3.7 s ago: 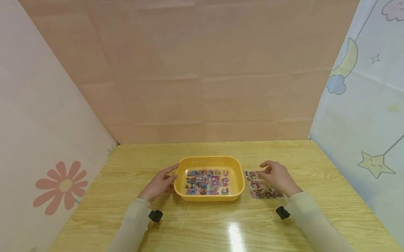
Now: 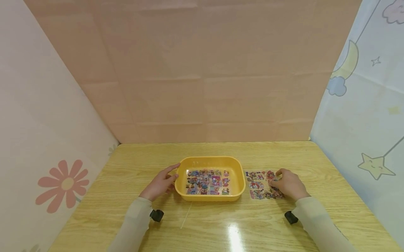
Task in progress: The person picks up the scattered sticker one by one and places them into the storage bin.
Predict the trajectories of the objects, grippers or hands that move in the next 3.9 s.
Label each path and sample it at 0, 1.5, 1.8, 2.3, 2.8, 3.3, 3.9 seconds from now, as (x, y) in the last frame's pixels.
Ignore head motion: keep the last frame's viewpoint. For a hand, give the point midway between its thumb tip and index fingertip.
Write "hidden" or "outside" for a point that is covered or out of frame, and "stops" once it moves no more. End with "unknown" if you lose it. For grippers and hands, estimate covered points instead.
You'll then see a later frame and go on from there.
clear sticker sheet with red and pastel cartoon figures: (264, 184) (264, 184) (265, 185) (263, 185) (263, 180) (265, 177) (264, 174)
right hand: (279, 181) (281, 181) (280, 181) (278, 182) (281, 177) (283, 174) (282, 171)

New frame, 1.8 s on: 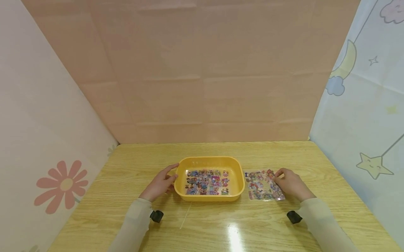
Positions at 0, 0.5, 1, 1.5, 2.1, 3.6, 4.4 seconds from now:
clear sticker sheet with red and pastel cartoon figures: (264, 185) (262, 184) (263, 180) (264, 177) (264, 173) (247, 172) (239, 172)
right hand: (279, 181) (277, 182) (280, 177) (282, 173) (282, 170) (264, 169) (256, 168)

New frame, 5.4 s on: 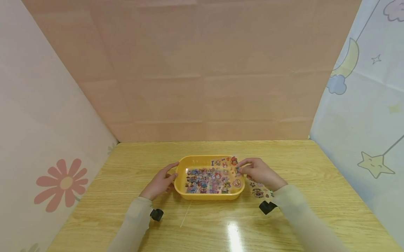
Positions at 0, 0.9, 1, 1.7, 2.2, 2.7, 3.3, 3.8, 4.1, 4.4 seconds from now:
clear sticker sheet with red and pastel cartoon figures: (225, 174) (215, 176) (215, 177) (212, 179) (210, 181) (206, 181) stops
right hand: (243, 169) (234, 170) (233, 171) (228, 172) (227, 174) (227, 173) (240, 169) (254, 169) (263, 173) (269, 175)

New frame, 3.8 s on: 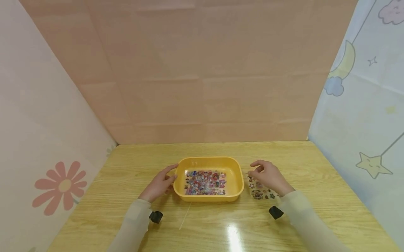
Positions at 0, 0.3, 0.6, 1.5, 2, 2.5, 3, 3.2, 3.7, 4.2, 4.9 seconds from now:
right hand: (253, 170) (262, 174) (268, 176) (272, 179) (272, 180) (272, 180) (276, 178) (277, 178) (277, 177) (277, 177) (276, 174)

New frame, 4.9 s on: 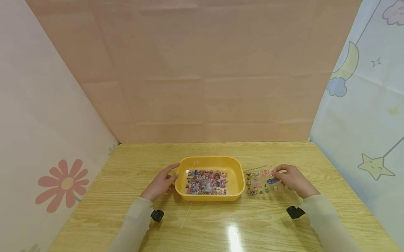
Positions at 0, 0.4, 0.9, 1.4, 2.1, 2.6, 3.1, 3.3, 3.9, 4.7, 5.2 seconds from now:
clear sticker sheet with a large blue sticker: (262, 180) (262, 178) (262, 175) (262, 173) (258, 172) (253, 171) (245, 171) (241, 172) (232, 174) (219, 178) (215, 180)
right hand: (277, 175) (279, 173) (279, 170) (280, 168) (275, 167) (269, 166) (262, 166) (257, 167) (248, 166) (236, 170) (230, 172)

